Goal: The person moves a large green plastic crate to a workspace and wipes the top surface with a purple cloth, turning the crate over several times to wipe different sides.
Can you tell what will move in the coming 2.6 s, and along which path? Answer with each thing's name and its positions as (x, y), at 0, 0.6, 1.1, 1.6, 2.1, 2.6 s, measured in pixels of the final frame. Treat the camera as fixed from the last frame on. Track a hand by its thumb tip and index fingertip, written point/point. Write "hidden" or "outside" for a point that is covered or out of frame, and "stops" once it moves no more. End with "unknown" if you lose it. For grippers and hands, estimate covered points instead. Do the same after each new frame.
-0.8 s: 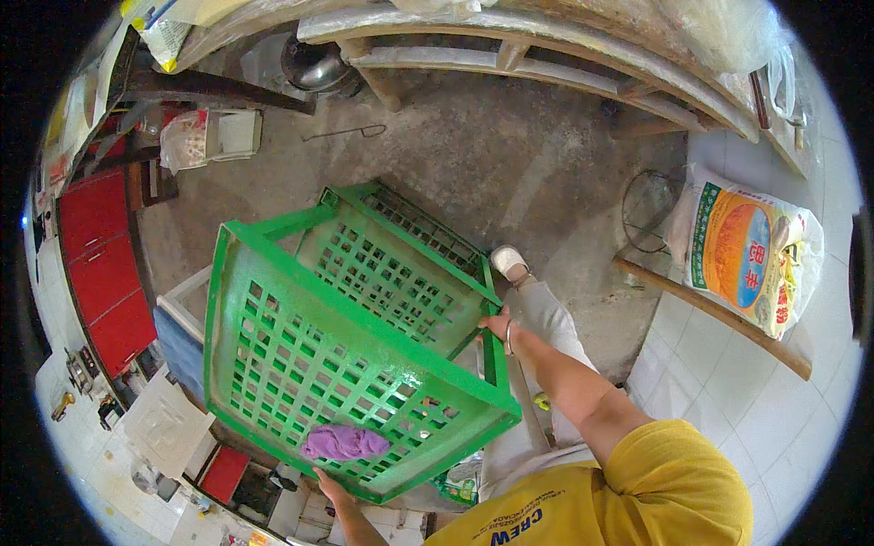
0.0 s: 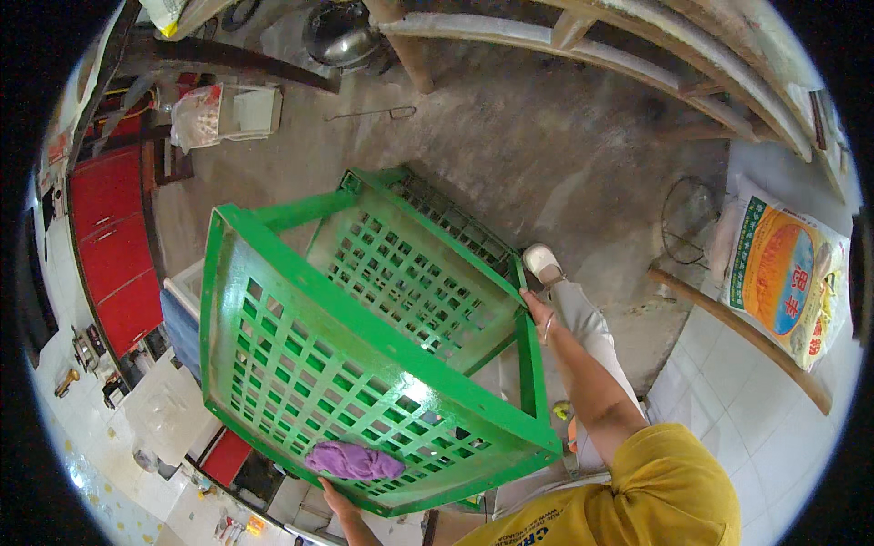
purple cloth: (354, 461) (354, 463) (357, 443) (366, 428) (364, 432) (373, 428)
left hand: (318, 477)/(330, 469) (317, 479)/(330, 468) (320, 470)/(333, 466) (329, 462)/(342, 460) stops
right hand: (522, 289)/(520, 291) (522, 288)/(518, 297) (534, 304)/(532, 320) (515, 331)/(515, 337) (518, 339)/(518, 349) (519, 351)/(520, 352)

